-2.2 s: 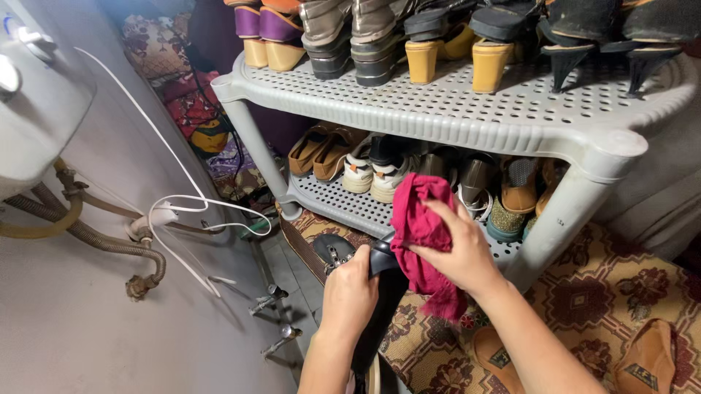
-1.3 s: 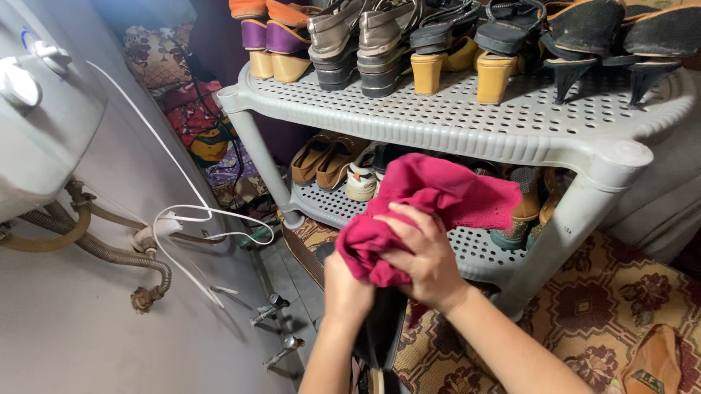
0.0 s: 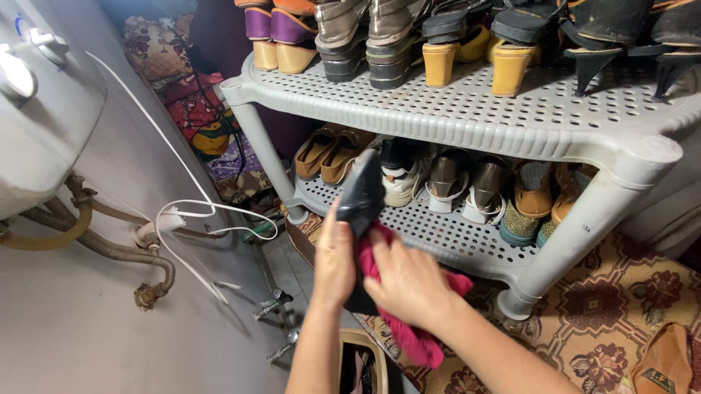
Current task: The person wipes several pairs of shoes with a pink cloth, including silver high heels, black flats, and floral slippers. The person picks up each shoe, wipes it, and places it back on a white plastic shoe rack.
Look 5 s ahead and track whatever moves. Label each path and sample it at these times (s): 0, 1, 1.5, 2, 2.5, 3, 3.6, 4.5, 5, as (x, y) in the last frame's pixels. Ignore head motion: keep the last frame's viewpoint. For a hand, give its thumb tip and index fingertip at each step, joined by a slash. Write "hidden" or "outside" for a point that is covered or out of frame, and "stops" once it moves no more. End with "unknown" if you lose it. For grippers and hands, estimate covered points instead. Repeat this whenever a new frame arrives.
pink cloth: (400, 295) (426, 289) (421, 325) (444, 289) (399, 238) (415, 247) (398, 274) (427, 227) (431, 234)
black leather heeled loafer: (361, 224) (312, 228) (368, 241) (309, 231) (311, 231) (365, 244) (366, 225) (346, 143) (367, 154)
left hand: (341, 219)/(350, 194) (273, 244)/(302, 205) (339, 274)/(360, 207) (262, 230)/(283, 195) (282, 246)/(286, 239) (320, 228)/(361, 220) (349, 240)/(338, 219) (352, 157)/(342, 139) (369, 157)/(364, 140)
right hand: (371, 274)/(376, 222) (408, 303)/(377, 262) (399, 317)/(372, 277) (428, 281)/(425, 258) (387, 249)/(401, 214) (395, 256)/(394, 231) (398, 246)/(394, 242) (433, 209)/(434, 200) (434, 219)/(438, 211)

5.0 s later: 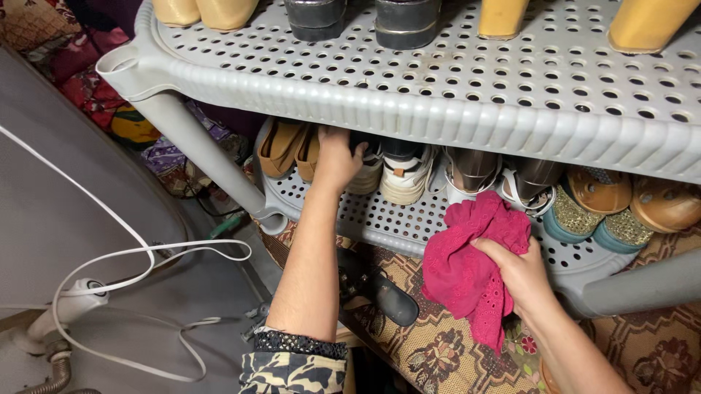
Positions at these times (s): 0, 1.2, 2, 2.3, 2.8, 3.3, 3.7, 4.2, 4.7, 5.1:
pink cloth: (473, 260) (553, 308) (551, 354) (568, 366) outside (668, 330) (606, 385) (661, 318) outside outside
black leather heeled loafer: (365, 144) (386, 146) stops
black flat sandal with jeweled straps: (375, 287) (377, 298) (385, 307) (451, 358) outside outside outside outside (425, 308) outside
left hand: (364, 145)/(355, 121) (390, 301)/(346, 273) (384, 310)/(371, 304) (418, 356)/(398, 328) (504, 390)/(469, 322) outside/(490, 346) outside/(538, 361) outside/(518, 393) (405, 361)/(382, 293) outside/(455, 321)
right hand: (477, 240)/(478, 223) (553, 290)/(563, 261) (547, 339)/(544, 304) (584, 355)/(588, 280) outside/(597, 380) (700, 332)/(698, 261) outside/(614, 307) (664, 309)/outside (697, 355)/outside outside/(655, 338)

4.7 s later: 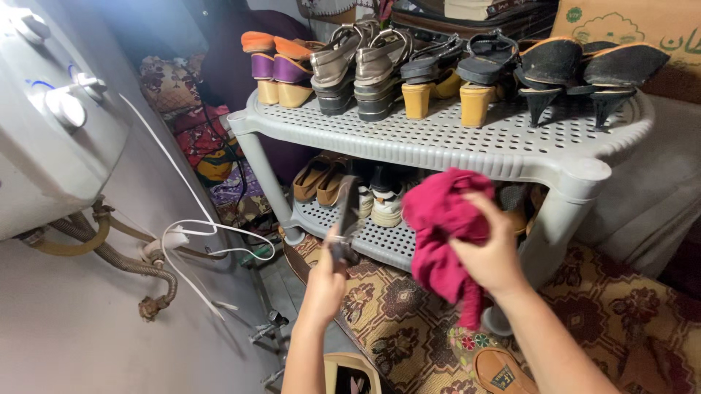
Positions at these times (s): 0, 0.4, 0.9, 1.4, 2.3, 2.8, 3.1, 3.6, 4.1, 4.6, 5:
pink cloth: (447, 232) (396, 234) (395, 224) (390, 241) (429, 214) (458, 230) (488, 245) (488, 252) (500, 260) (685, 290) outside
black flat sandal with jeweled straps: (345, 224) (359, 259) (361, 276) (357, 279) (376, 214) (419, 51) (480, 28) (476, 39) (468, 45) stops
left hand: (339, 268)/(331, 229) (342, 272)/(351, 219) (362, 280)/(366, 235) (358, 278)/(355, 234) (350, 292)/(358, 253) (381, 133)/(390, 108) (464, 48)/(469, 49) (475, 53)/(470, 57) (450, 57)/(436, 52) (603, 228)/(613, 221) outside/(660, 390)
right hand: (447, 236)/(453, 197) (397, 247)/(400, 201) (393, 224)/(396, 206) (391, 242)/(378, 216) (429, 199)/(439, 181) (457, 215)/(461, 187) (489, 235)/(497, 205) (490, 241)/(499, 210) (501, 252)/(512, 212) (685, 282)/outside outside

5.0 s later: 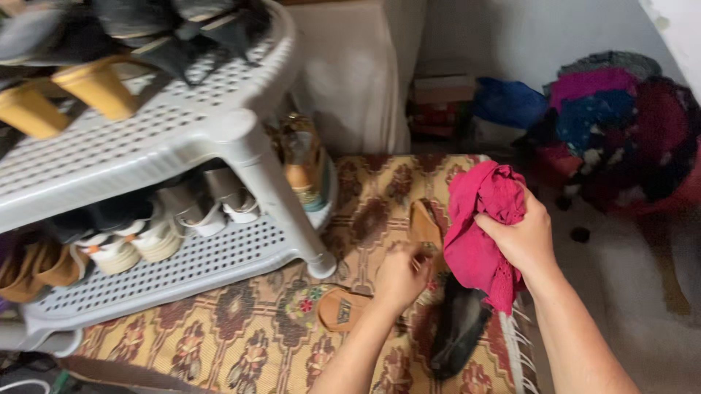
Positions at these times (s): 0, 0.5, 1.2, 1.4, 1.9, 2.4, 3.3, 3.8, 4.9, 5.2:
pink cloth: (484, 228) (536, 261) (461, 224) (406, 238) (299, 278) (257, 349) (249, 346) (228, 287) (433, 212) (475, 251)
black flat sandal with jeweled straps: (38, 31) (38, 31) (38, 31) (38, 31) (38, 31) (38, 31) (38, 31) (38, 31) outside (277, 190)
black flat shoe with pale bow: (461, 326) (461, 314) (388, 281) (305, 311) outside outside hidden hidden hidden hidden
left hand: (429, 262)/(429, 255) (447, 306)/(431, 295) (362, 279)/(353, 273) (283, 312)/(277, 304) outside outside outside outside outside (180, 283)/(200, 289)
right hand: (479, 216)/(498, 184) (531, 249)/(549, 222) (457, 214)/(469, 191) (404, 228)/(413, 203) (292, 276)/(310, 242) (250, 341)/(248, 319) (246, 343)/(244, 307) (227, 291)/(223, 235) (426, 206)/(441, 167) (464, 238)/(478, 209)

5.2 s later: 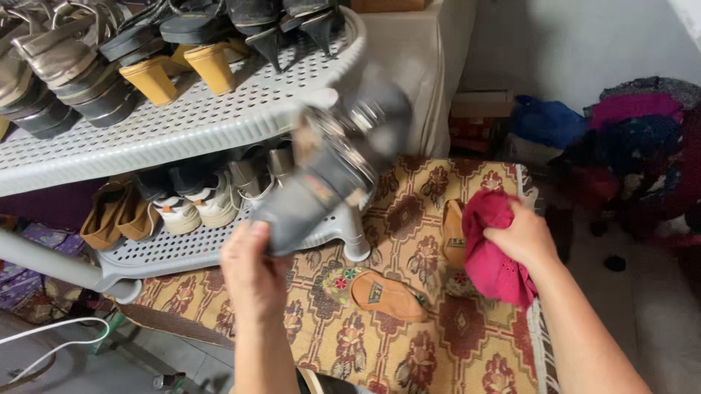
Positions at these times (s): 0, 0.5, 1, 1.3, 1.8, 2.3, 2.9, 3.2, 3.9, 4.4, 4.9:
pink cloth: (495, 246) (487, 286) (419, 293) (337, 318) (324, 325) (325, 327) (393, 283) (424, 272) (373, 215) (342, 246) (341, 289)
black flat sandal with jeweled straps: (334, 164) (397, 249) (325, 334) outside outside (288, 389) stops
tan slipper with floral embroidered toe: (378, 293) (378, 293) (378, 293) (378, 293) (378, 293) (378, 293) (378, 293) (363, 288) (352, 310) (345, 367) outside
left hand: (261, 222)/(273, 230) (366, 262)/(374, 276) (298, 367)/(313, 374) outside outside outside (352, 305)/(348, 314) (340, 286)/(322, 294) (325, 274)/(319, 247) (315, 306)/(311, 282) (305, 322)/(300, 298)
right hand: (486, 233)/(502, 209) (476, 270)/(473, 250) (406, 280)/(399, 260) (330, 310)/(327, 273) (323, 334)/(313, 302) (324, 337)/(313, 305) (390, 279)/(395, 247) (420, 268)/(419, 232) (374, 218)/(367, 190) (329, 256)/(319, 231) (313, 306)/(286, 275)

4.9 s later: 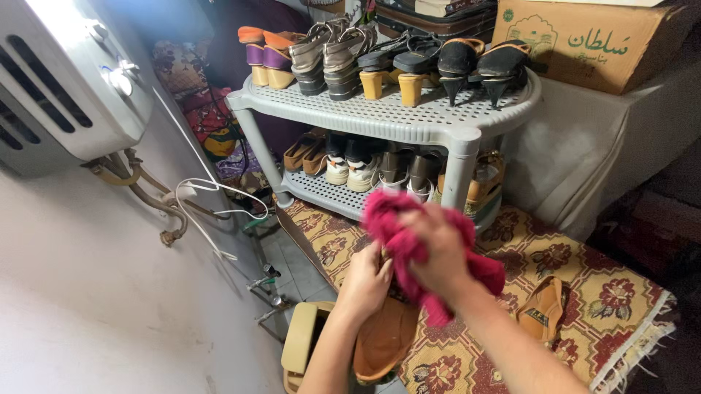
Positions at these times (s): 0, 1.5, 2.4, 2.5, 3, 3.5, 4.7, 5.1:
pink cloth: (422, 250) (374, 301) (387, 301) (388, 301) (417, 347) (384, 295) (402, 282) (412, 257)
tan slipper with floral embroidered toe: (387, 323) (342, 254) (347, 229) (345, 229) (312, 224) (319, 229) (329, 233) (339, 231)
left hand: (387, 263)/(392, 248) (286, 224)/(353, 211) (321, 227)/(348, 194) (315, 226)/(357, 201) (273, 219)/(311, 184) (269, 220)/(325, 183) (319, 231)/(349, 228) (316, 231)/(352, 226)
right hand: (399, 252)/(397, 219) (377, 321)/(348, 264) (377, 301)/(376, 232) (376, 307)/(371, 233) (389, 337)/(365, 277) (383, 313)/(359, 259) (395, 279)/(392, 249) (409, 259)/(414, 221)

